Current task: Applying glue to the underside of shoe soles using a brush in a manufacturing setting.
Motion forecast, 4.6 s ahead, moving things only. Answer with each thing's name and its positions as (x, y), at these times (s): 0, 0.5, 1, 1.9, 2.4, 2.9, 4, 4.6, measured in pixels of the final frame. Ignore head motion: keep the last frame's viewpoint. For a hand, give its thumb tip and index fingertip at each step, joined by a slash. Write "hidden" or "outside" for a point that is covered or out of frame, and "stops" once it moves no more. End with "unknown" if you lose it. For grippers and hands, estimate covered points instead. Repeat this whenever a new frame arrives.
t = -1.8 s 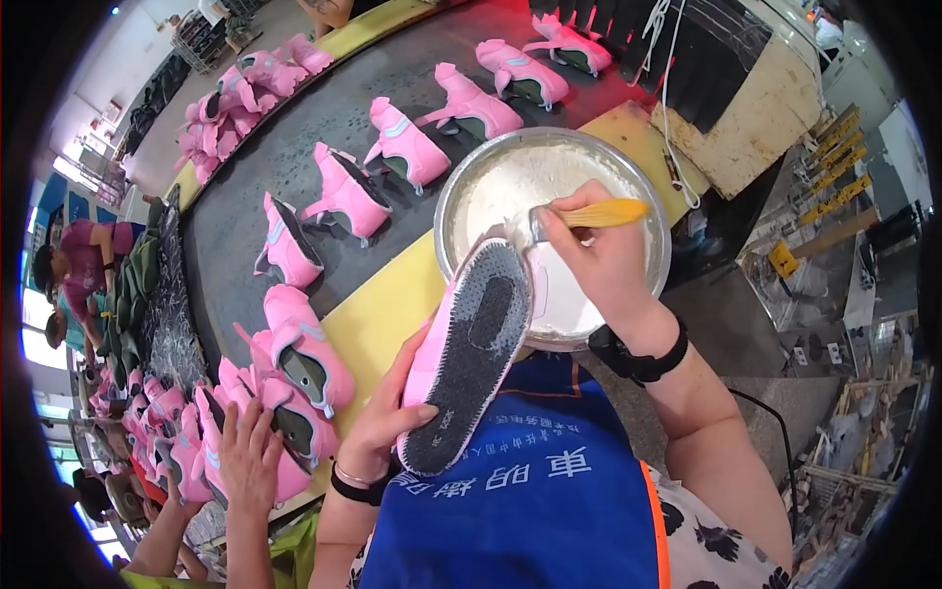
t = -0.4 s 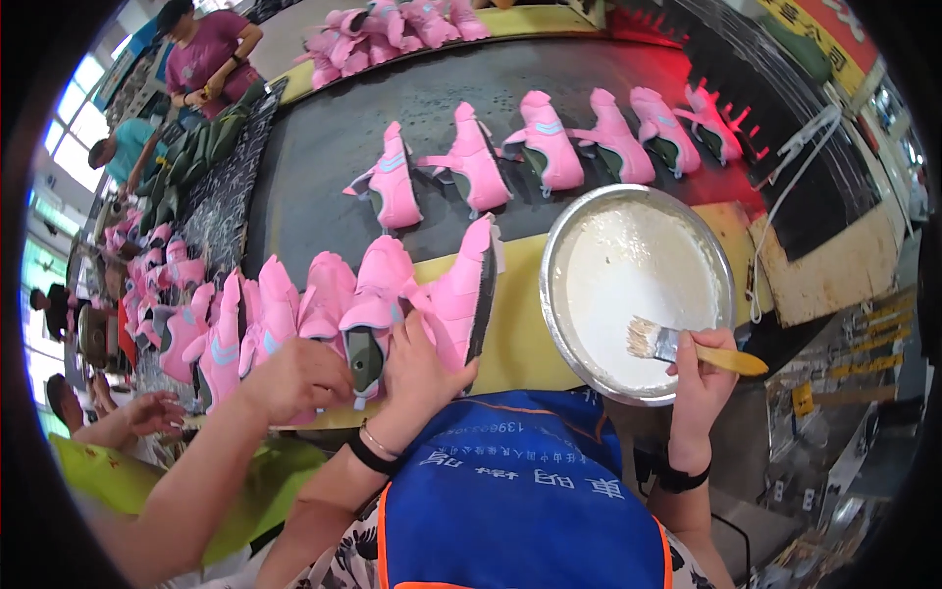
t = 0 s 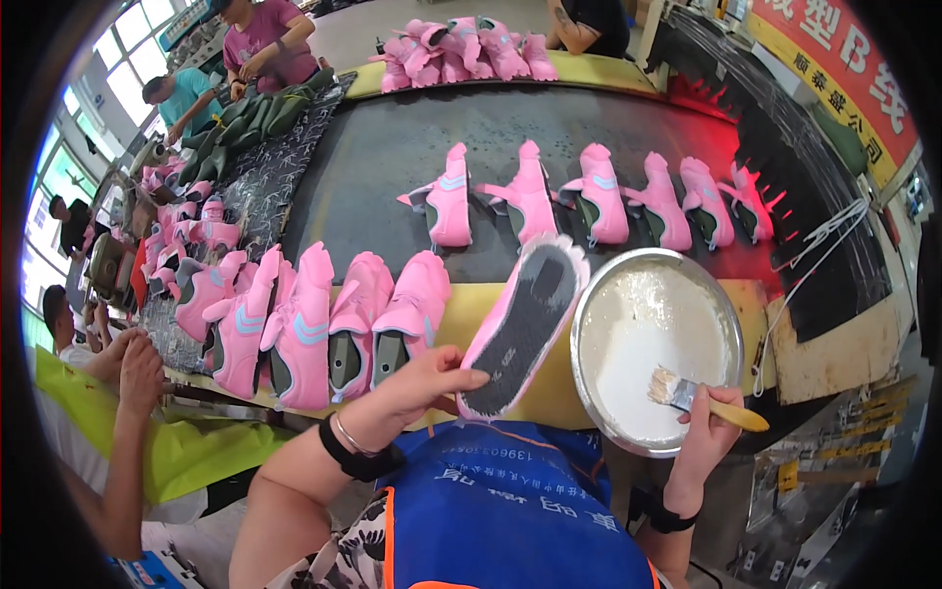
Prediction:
glue brush with yellow handle: (704, 401) (730, 424) (744, 425) (722, 412) (706, 409) (696, 402) (662, 390) (704, 393)
pink shoe with dark sole: (523, 327) (383, 159) (380, 203) (395, 203) stops
pink shoe with dark sole: (409, 312) (409, 312) (409, 312) (409, 312) (471, 358) (482, 364) (452, 347) (527, 400)
left hand: (486, 375)/(481, 369) (409, 169)/(396, 177) (393, 231)/(371, 232) (422, 326)/(367, 311) (452, 386)/(419, 320) (465, 405)/(437, 367) (435, 385)/(435, 337) (482, 429)/(506, 370)
right hand: (700, 391)/(708, 395) (729, 413)/(733, 421) (742, 411)/(744, 421) (721, 399)/(724, 405) (701, 396)/(711, 400) (687, 386)/(699, 391) (650, 387)/(661, 387) (692, 383)/(700, 381)

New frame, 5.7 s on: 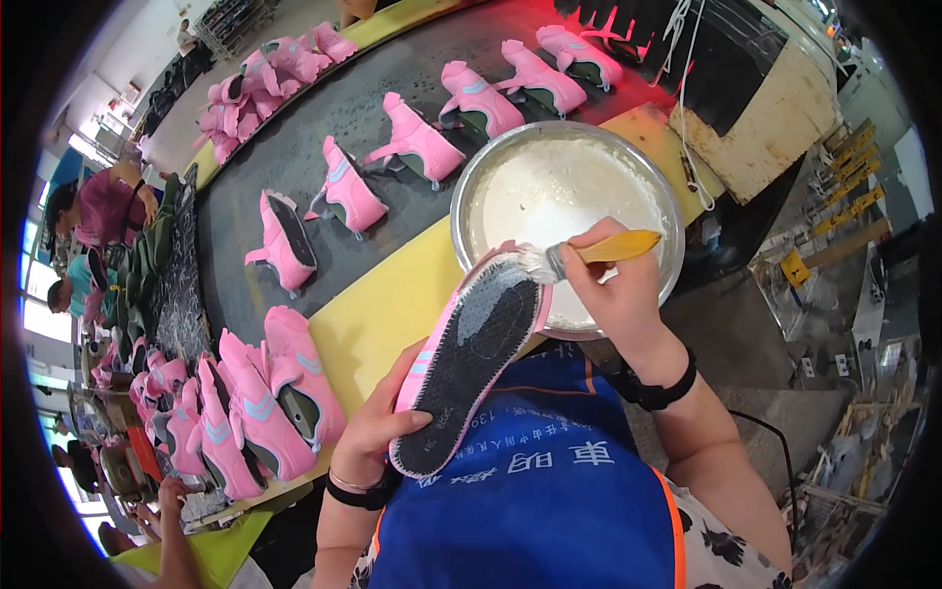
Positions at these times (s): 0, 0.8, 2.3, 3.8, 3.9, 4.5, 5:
glue brush with yellow handle: (586, 255) (575, 292) (571, 263) (593, 298) (598, 293) (636, 247) (685, 251)
pink shoe with dark sole: (468, 361) (463, 343) (471, 340) (439, 320) (426, 315) (263, 249) (256, 267)
left hand: (429, 421)/(447, 340) (440, 405)/(437, 326) (440, 404)/(449, 323) (417, 377)/(407, 313) (401, 368)/(399, 311) (255, 235)/(265, 238) (274, 284)/(251, 265)
right hand: (559, 252)/(573, 248) (549, 287)/(572, 296) (548, 257)/(570, 263) (550, 291)/(572, 299) (566, 284)/(585, 290) (628, 236)/(639, 242) (675, 239)/(681, 248)

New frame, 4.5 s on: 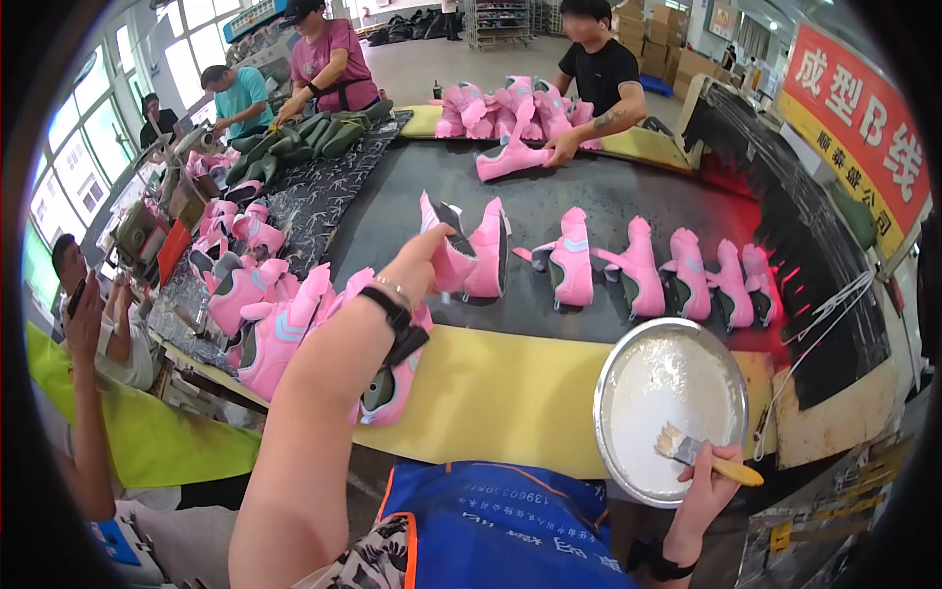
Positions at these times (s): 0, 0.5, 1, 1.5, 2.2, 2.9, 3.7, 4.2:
glue brush with yellow handle: (706, 456) (729, 477) (720, 456) (738, 467) (725, 441) (723, 458) (732, 467) (730, 471)
pink shoe with dark sole: (446, 244) (411, 244) (426, 234) (437, 252) stops
pink shoe with dark sole: (512, 159) (512, 159) (512, 159) (363, 209) (359, 208) (369, 187) (460, 436) (467, 435)
left hand: (452, 230)/(450, 236) (413, 267)/(406, 235) (453, 242)/(446, 239) (372, 237)/(360, 234) (376, 254)/(349, 236) (369, 162)/(379, 178) (453, 474)/(441, 441) (479, 458)/(473, 395)
right hand: (707, 446)/(711, 454) (728, 466)/(727, 474) (720, 445)/(718, 454) (734, 453)/(736, 463) (733, 436)/(737, 444) (721, 442)/(725, 448) (742, 455)/(737, 453) (740, 460)/(737, 453)

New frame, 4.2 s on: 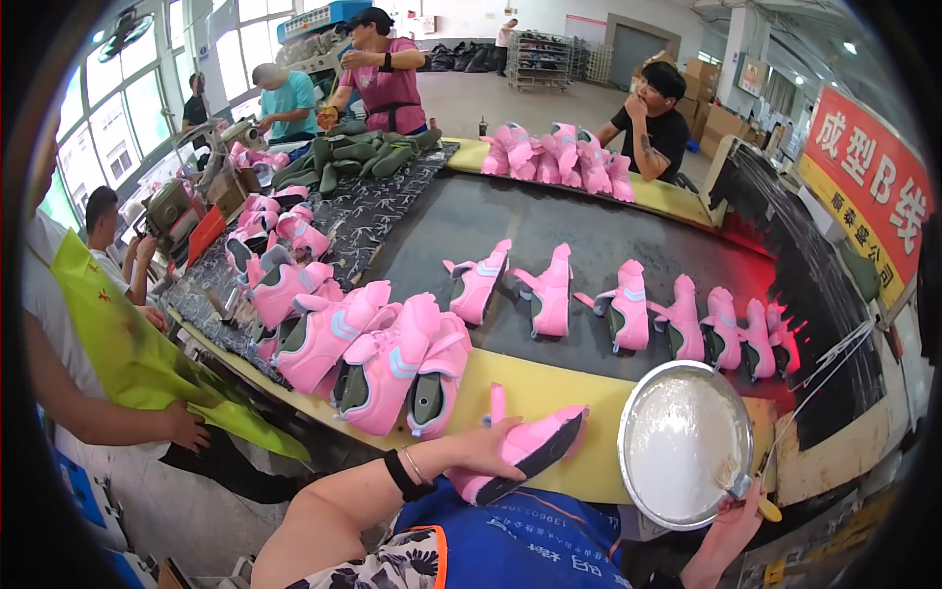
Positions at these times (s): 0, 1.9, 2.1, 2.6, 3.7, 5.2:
glue brush with yellow handle: (749, 493) (716, 469) (699, 471) (710, 465) (726, 469) (731, 458)
pink shoe with dark sole: (521, 452) (630, 481) (628, 486) (630, 477) hidden (630, 466)
left hand: (520, 479)/(513, 420) (606, 478)/(616, 469) (608, 475)/(617, 472) (600, 484)/(612, 459) unknown
right hand: (758, 483)/(755, 477) (701, 464)/(708, 459) (689, 466)/(696, 458) (704, 456)/(710, 460) (717, 450)/(718, 460) (725, 443)/(730, 452)

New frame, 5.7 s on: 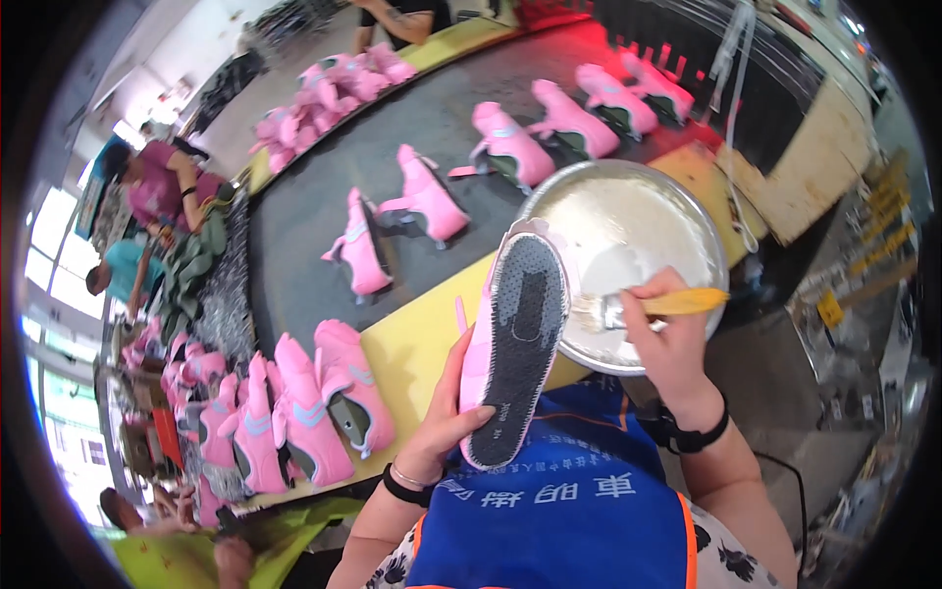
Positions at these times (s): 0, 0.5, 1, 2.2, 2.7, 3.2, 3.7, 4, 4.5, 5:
glue brush with yellow handle: (645, 306) (749, 264) (735, 261) (738, 254) (740, 254) (738, 258) stops
pink shoe with dark sole: (514, 345) (458, 331) (463, 328) (463, 329) (459, 330) (454, 330) (470, 334) (375, 252) (338, 258) (349, 246)
left hand: (494, 411)/(480, 329) (464, 379)/(413, 334) (453, 361)/(417, 334) (453, 360)/(417, 334) unknown
right hand: (626, 296)/(639, 299) (759, 243)/(742, 248) (742, 254)/(744, 240) (737, 252)/(744, 240) (732, 253)/(739, 236) (730, 256)/(747, 235) (729, 264)/(742, 243) (749, 248)/(730, 257) (741, 252)/(736, 250) (750, 242)/(731, 254)

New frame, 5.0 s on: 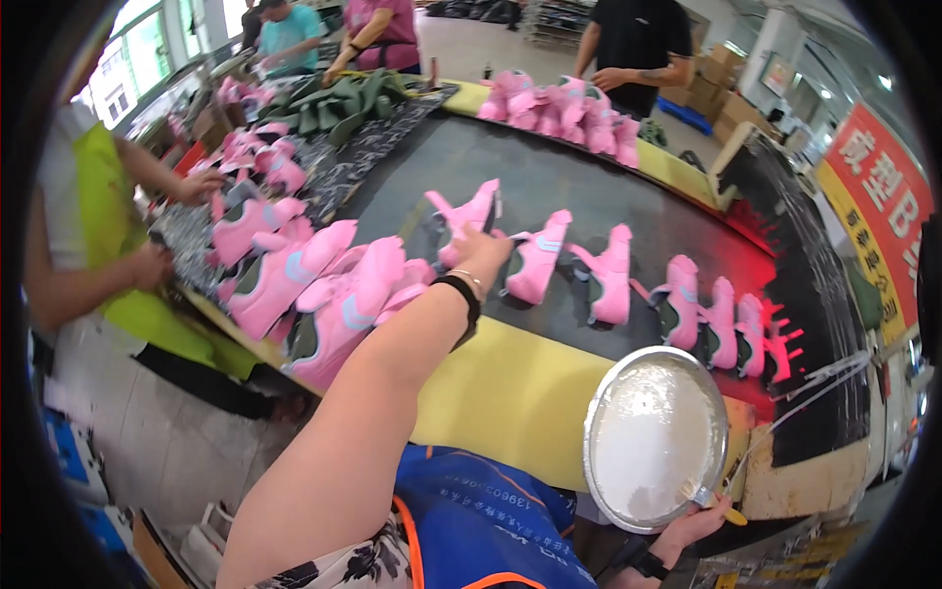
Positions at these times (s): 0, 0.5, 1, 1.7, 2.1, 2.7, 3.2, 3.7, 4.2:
glue brush with yellow handle: (712, 504) (714, 501) (720, 507) (697, 485) (660, 473) (665, 499) (664, 484) (679, 475) (689, 475)
pink shoe with dark sole: (289, 275) (289, 275) (295, 270) (377, 291) (554, 451) (571, 476) (570, 481) (570, 472) (566, 460)
left hand: (508, 239)/(465, 227) (332, 290)/(325, 233) (291, 310)/(283, 240) (346, 381)/(362, 328) (535, 474)/(552, 431) (573, 485)/(583, 460) (566, 482)/(577, 460) (553, 485)/(575, 451) (543, 480)/(572, 434)
right hand: (731, 496)/(712, 494) (733, 495)/(712, 490) (726, 500)/(725, 495) (699, 480)/(700, 474) (655, 469)/(662, 472) (652, 496)/(666, 488) (656, 478)/(666, 474) (672, 464)/(678, 469) (684, 459)/(682, 471)

